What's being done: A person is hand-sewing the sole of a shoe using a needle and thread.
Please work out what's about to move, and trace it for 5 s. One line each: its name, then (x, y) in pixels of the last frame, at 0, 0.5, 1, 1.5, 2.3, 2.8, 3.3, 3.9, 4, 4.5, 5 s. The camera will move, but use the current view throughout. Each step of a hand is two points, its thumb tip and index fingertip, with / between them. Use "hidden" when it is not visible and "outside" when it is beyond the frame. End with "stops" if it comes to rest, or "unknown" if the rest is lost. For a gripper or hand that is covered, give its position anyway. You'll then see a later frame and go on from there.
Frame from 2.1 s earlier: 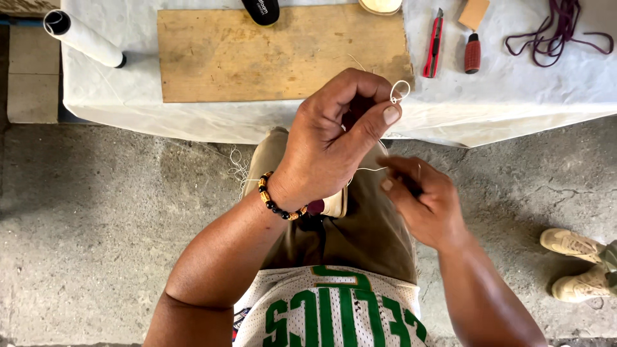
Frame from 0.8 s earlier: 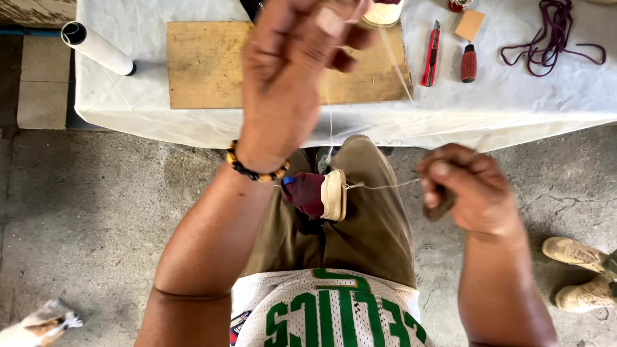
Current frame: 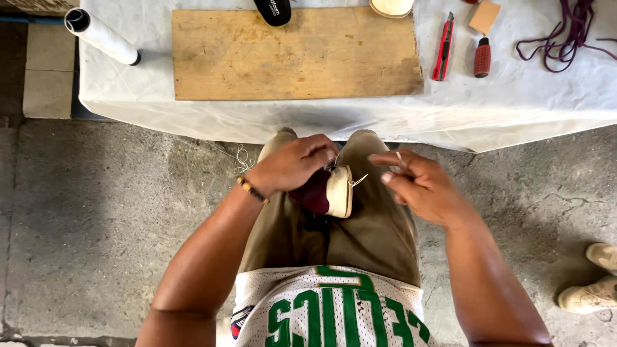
maroon sneaker with cream sole: (325, 194) (325, 194) (325, 194) (327, 187) (318, 187) (323, 188) (331, 188) (334, 184) (334, 185) (326, 183) (327, 186)
sewing awl with dark handle: (405, 172) (400, 174) (395, 183) (376, 187) (368, 186) (379, 193) (421, 187) (387, 187) (390, 190) (397, 208) (398, 208)
white sewing thread: (360, 181) (361, 176) (362, 180) (282, 200) (274, 197) (271, 190) (268, 178) stops
left hand: (332, 148)/(336, 151) (384, 144)/(390, 132) (309, 133)/(304, 144) (234, 175)/(245, 190) (254, 200)/(243, 217) (245, 187)/(245, 187) (331, 215)/(324, 190) (334, 193)/(327, 188) (338, 198)/(332, 190) (325, 189)/(325, 185) (321, 197)/(332, 175)
right hand: (391, 179)/(377, 161) (381, 181)/(376, 176) (379, 194)/(371, 179) (345, 203)/(365, 191) (346, 205)/(365, 200) (351, 213)/(360, 205) (411, 183)/(408, 168) (367, 198)/(370, 176) (390, 197)/(378, 190) (397, 214)/(383, 194) (401, 220)/(383, 198)

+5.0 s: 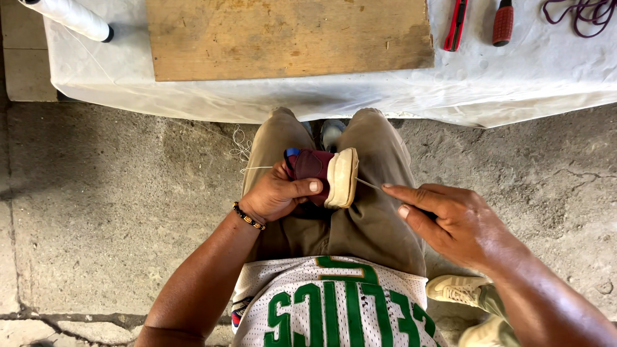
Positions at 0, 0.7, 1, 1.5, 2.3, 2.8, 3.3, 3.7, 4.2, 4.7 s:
maroon sneaker with cream sole: (323, 175) (334, 176) (337, 176) (334, 171) (344, 165) (350, 167) (351, 173) (352, 171) (340, 170) (328, 172)
sewing awl with dark handle: (400, 199) (398, 186) (393, 183) (374, 177) (407, 162) (399, 162) (393, 172) (398, 170) (385, 175) (466, 172)
white sewing thread: (256, 168) (256, 168) (256, 168) (256, 168) (236, 162) (244, 165) (256, 164) (253, 165) (256, 163) (414, 156)
left hand: (317, 186)/(329, 161) (339, 193)/(345, 174) (342, 191)/(350, 171) (345, 182)/(341, 179) (295, 169)/(300, 165) (316, 161)/(323, 159) (333, 178)/(331, 187) (343, 174)/(340, 184) (335, 168)/(327, 179) (298, 169)/(301, 172)
right hand: (404, 211)/(384, 188) (423, 207)/(396, 181) (413, 195)/(388, 180) (378, 183)/(368, 177) (402, 170)/(390, 159) (407, 172)/(409, 169) (389, 179)/(405, 183) (386, 181)/(419, 177) (382, 184)/(387, 199) (483, 147)/(456, 166)

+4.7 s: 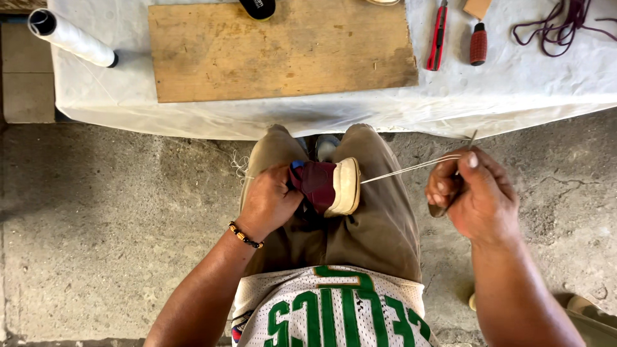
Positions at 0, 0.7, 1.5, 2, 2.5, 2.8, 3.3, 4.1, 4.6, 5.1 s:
maroon sneaker with cream sole: (326, 187) (311, 187) (320, 185) (327, 188) (313, 193) (311, 196) (293, 216) stops
sewing awl with dark handle: (453, 183) (373, 191) (375, 180) (376, 204) (389, 185) (397, 175) (372, 168) (361, 163) (356, 185) (358, 189)
white sewing thread: (405, 170) (260, 169) (262, 171) (360, 194) (361, 191) (366, 184) (365, 165) (341, 178) (327, 176) (335, 173)
left hand: (296, 185)/(299, 187) (237, 167)/(226, 176) (359, 208)/(366, 154) (354, 210)/(364, 164) (361, 199)/(362, 182) (358, 193)/(354, 195) (362, 173)/(372, 167) (343, 185)/(343, 164) (329, 183)/(329, 162) (334, 182)/(332, 159)
right hand: (466, 160)/(443, 178) (369, 195)/(359, 194) (363, 178)/(363, 186) (357, 209)/(381, 214) (384, 187)/(379, 198) (371, 181)/(371, 185) (352, 175)/(354, 178) (348, 173)/(354, 172) (356, 190)/(352, 188) (360, 193)/(350, 190)

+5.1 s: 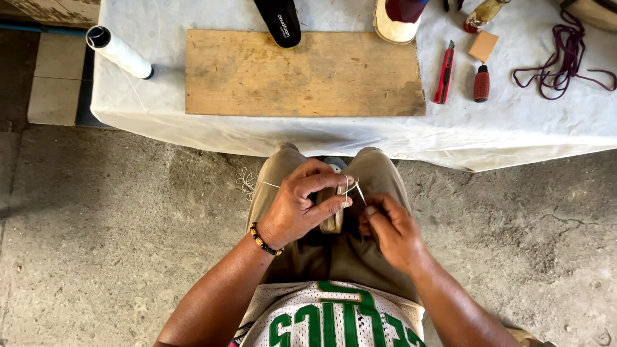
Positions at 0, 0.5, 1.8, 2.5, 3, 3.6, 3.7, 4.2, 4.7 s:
sewing awl with dark handle: (367, 207) (407, 214) (455, 208) (420, 218) (514, 202) (427, 187) (407, 197) (376, 194) (415, 208)
white sewing thread: (348, 189) (377, 190) (392, 201) (448, 138) (379, 184) (381, 195) (363, 139) (345, 130) (360, 147)
left hand: (348, 196)/(348, 175) (358, 199)/(356, 195) (360, 183)/(363, 163) (460, 159)/(474, 153) (388, 168)/(373, 139) (374, 117)/(373, 99) (346, 129)/(346, 114) (283, 199)/(286, 188) (262, 190)/(260, 190)
right hand: (368, 211)/(359, 208) (403, 198)/(389, 188) (437, 195)/(428, 168) (405, 200)/(408, 200) (507, 178)/(489, 167) (403, 184)/(404, 176) (386, 197)/(380, 182) (361, 188)/(352, 183) (411, 191)/(409, 221)

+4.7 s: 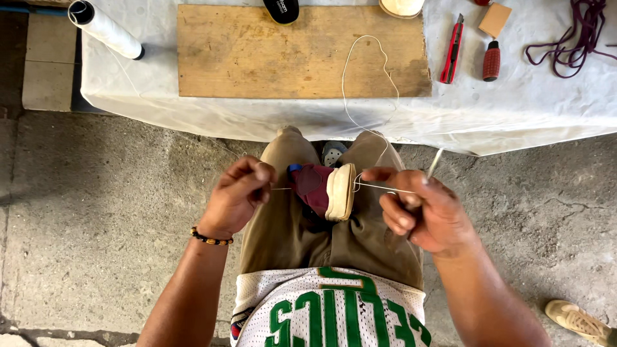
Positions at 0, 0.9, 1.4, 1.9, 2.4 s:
sewing awl with dark handle: (421, 193) (376, 183) (376, 185) (368, 189) (416, 178)
white sewing thread: (364, 129) (351, 140) stops
left hand: (262, 174)/(261, 175) (255, 174)/(243, 189) (303, 187)/(303, 191) (283, 185)/(267, 189) (237, 154)/(242, 160)
right hand: (418, 175)/(415, 206) (348, 195)/(373, 191) (345, 198)/(371, 189) (345, 194)/(370, 195) (395, 179)/(392, 175)

